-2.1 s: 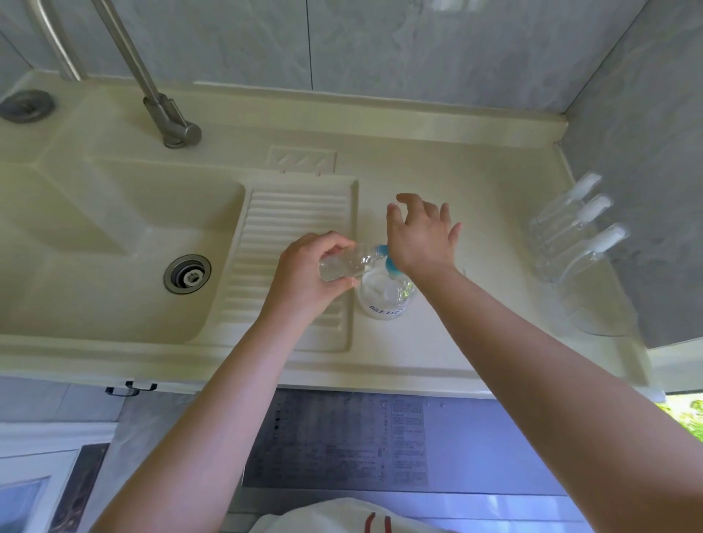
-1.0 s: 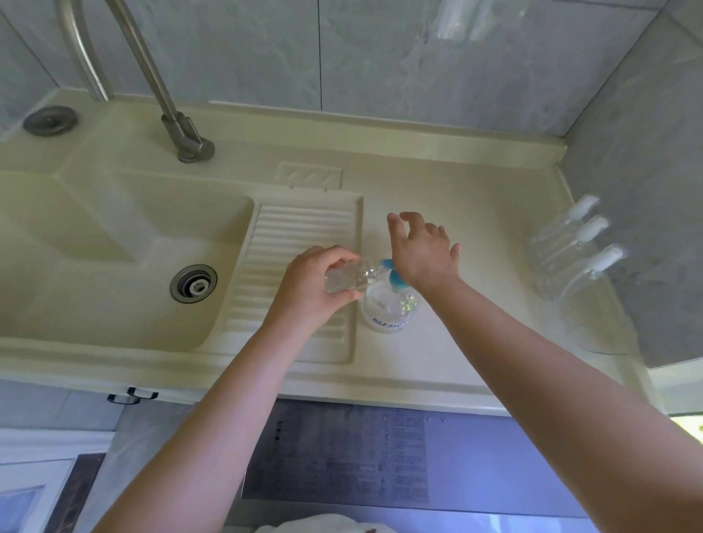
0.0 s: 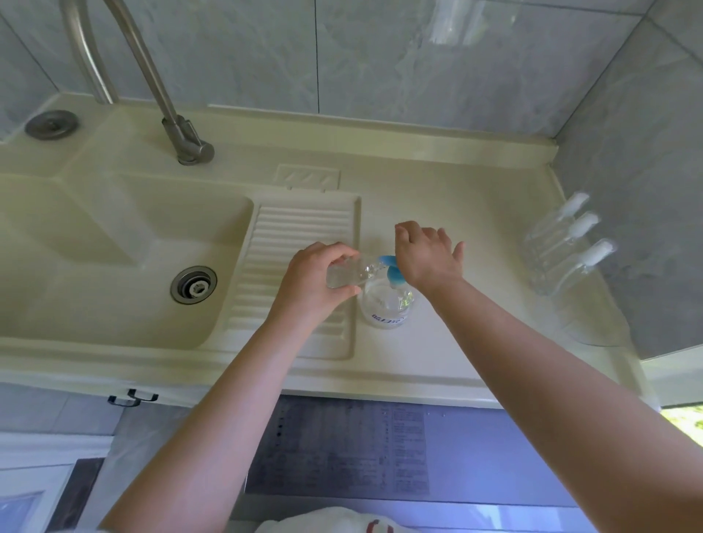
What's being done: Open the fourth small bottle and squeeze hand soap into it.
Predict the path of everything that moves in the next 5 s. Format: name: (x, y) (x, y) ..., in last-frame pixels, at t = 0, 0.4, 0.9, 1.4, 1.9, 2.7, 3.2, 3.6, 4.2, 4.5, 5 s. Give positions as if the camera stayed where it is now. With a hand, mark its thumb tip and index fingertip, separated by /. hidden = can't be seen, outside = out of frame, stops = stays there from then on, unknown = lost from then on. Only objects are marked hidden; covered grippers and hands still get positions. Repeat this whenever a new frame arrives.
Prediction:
right hand: (407, 232)/(399, 230) (400, 226)/(399, 228) (396, 222)/(400, 222) (396, 223)/(400, 224) (402, 227)/(397, 230) (404, 237)/(395, 232) (398, 226)/(395, 228) (396, 220)/(396, 221) (390, 218)/(388, 229) (392, 225)/(387, 228) (399, 224)/(391, 222)

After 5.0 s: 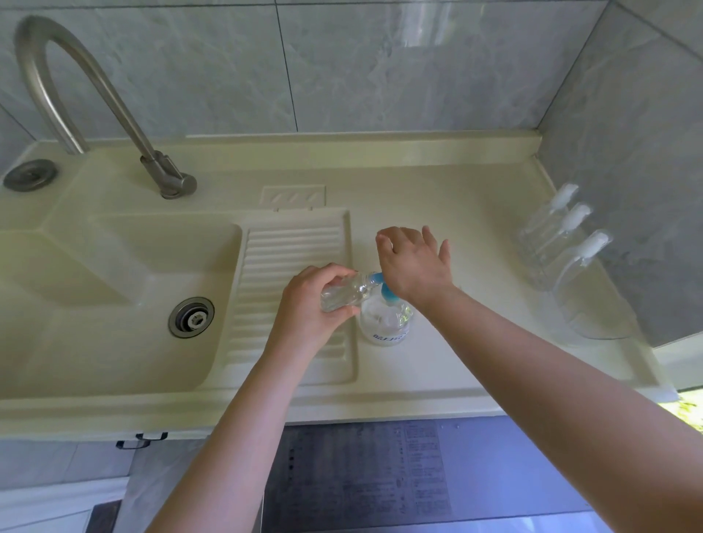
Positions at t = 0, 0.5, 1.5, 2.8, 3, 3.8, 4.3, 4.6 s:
right hand: (389, 239)/(380, 235) (381, 230)/(389, 228) (392, 237)/(386, 234) (400, 238)/(389, 244) (401, 241)/(388, 244) (393, 231)/(391, 229) (391, 230)/(391, 221) (397, 240)/(387, 227)

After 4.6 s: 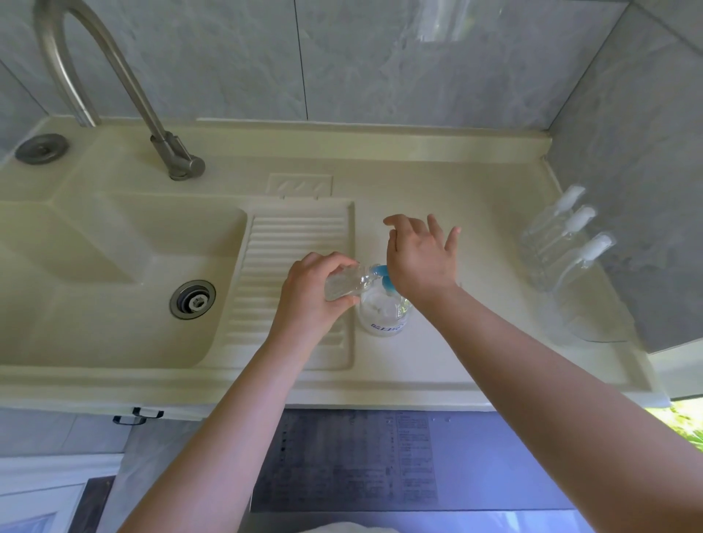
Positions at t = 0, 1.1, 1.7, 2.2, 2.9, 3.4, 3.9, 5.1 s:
right hand: (400, 231)/(391, 218) (402, 234)/(390, 216) (402, 231)/(385, 238) (405, 240)/(387, 249) (394, 218)/(387, 237) (396, 216)/(394, 231) (398, 217)/(395, 228) (403, 219)/(394, 224)

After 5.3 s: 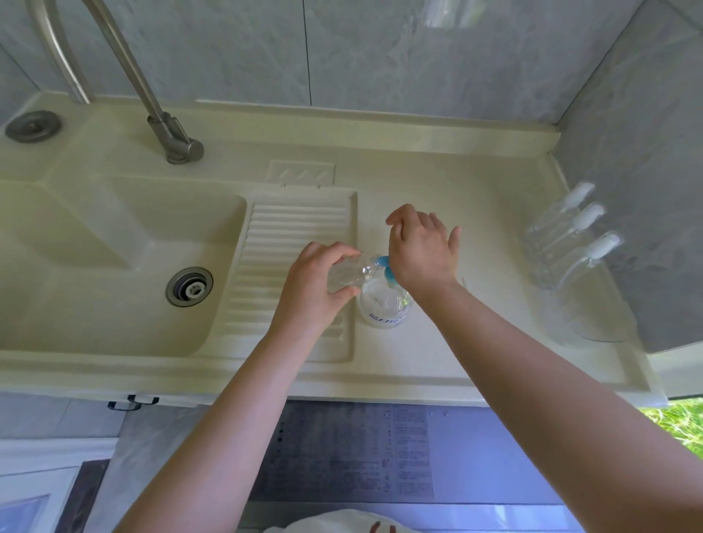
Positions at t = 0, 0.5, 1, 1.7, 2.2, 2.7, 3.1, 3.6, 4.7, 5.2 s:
right hand: (408, 224)/(393, 223) (405, 221)/(394, 217) (407, 214)/(397, 205) (404, 211)/(398, 202) (407, 213)/(403, 199) (409, 211)/(398, 214) (413, 270)/(398, 257) (405, 262)/(402, 257) (400, 233)/(386, 256) (402, 244)/(390, 250)

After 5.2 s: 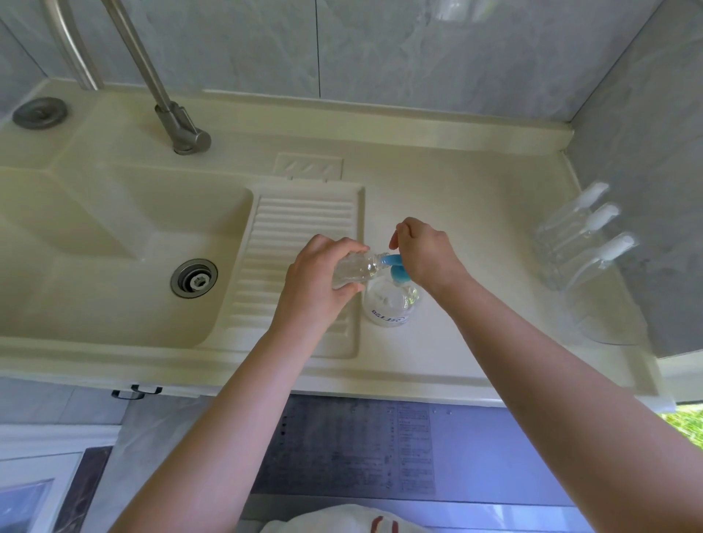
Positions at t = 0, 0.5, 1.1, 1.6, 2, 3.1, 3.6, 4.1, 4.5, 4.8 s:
right hand: (410, 241)/(398, 246) (410, 232)/(400, 241) (410, 231)/(395, 241) (412, 235)/(395, 239) (408, 230)/(393, 238) (411, 224)/(396, 230) stops

